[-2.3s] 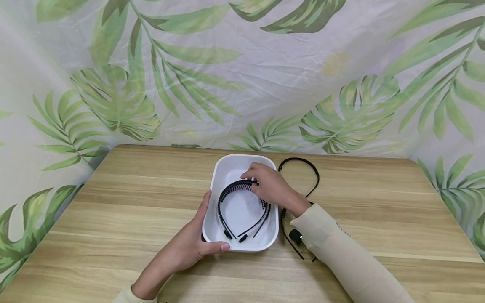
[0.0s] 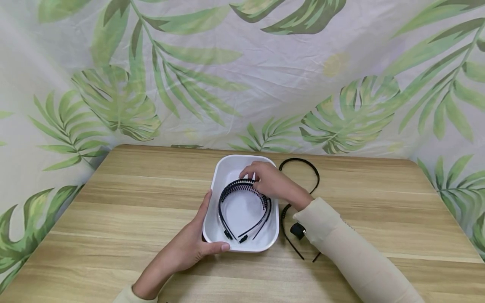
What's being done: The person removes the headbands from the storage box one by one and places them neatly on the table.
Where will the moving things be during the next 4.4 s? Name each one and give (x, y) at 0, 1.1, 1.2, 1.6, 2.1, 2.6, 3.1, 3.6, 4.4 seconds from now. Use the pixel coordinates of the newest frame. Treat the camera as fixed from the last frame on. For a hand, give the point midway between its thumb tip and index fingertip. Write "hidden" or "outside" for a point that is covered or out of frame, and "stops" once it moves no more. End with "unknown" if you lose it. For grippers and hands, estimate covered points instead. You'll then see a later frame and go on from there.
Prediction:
black toothed headband: (245, 205) (247, 201) (248, 200) (250, 198) (256, 194) (268, 189) (282, 184) (299, 178) (320, 174)
right hand: (240, 180) (242, 176) (242, 175) (245, 174) (251, 170) (263, 166) (275, 161) (291, 156) (308, 154)

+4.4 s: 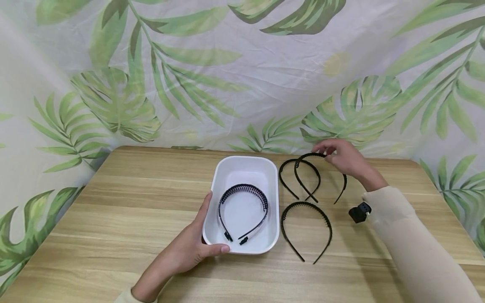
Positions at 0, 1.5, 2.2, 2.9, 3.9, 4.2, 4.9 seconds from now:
black toothed headband: (321, 175) (339, 179) (342, 180) stops
right hand: (309, 154) (326, 159) (330, 160) stops

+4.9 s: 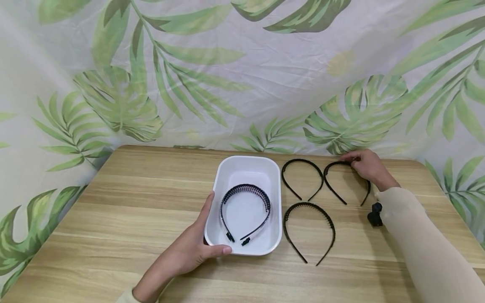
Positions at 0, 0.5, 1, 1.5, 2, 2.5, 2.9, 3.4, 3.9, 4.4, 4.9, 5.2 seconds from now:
right hand: (336, 161) (335, 161) (323, 166) (308, 176) (291, 186) (279, 187) (270, 185) (259, 186) (249, 185) (246, 185) stops

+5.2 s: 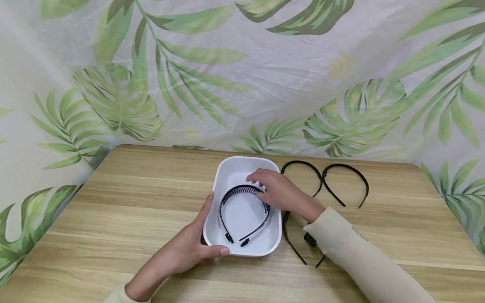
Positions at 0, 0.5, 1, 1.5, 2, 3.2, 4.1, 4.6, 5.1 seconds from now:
black headband with silvery pattern: (245, 211) (245, 211) (245, 211) (245, 211) (245, 211) (247, 210) (250, 208) (253, 206) (263, 207)
right hand: (243, 187) (242, 186) (241, 186) (241, 187) (240, 188) (241, 186) (244, 182) (248, 180) (257, 180)

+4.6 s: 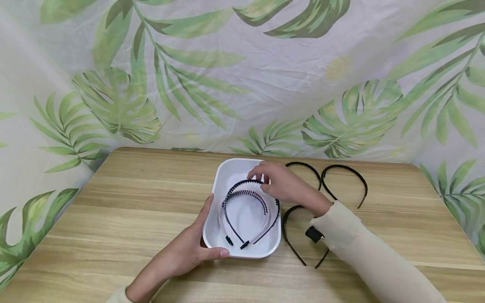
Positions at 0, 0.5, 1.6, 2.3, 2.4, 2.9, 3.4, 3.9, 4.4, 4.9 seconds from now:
black headband with silvery pattern: (252, 208) (262, 209) (304, 212) (331, 219) (334, 219) (344, 223) (353, 228) (359, 233) stops
right hand: (247, 182) (256, 181) (294, 185) (321, 191) (324, 192) (332, 198) (340, 203) (344, 207) stops

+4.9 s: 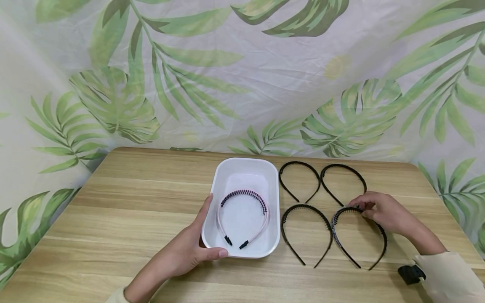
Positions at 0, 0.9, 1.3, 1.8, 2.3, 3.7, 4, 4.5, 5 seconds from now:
right hand: (345, 208) (344, 209) (346, 207) (335, 198) (315, 191) (259, 185) (249, 187) (241, 186) (238, 185)

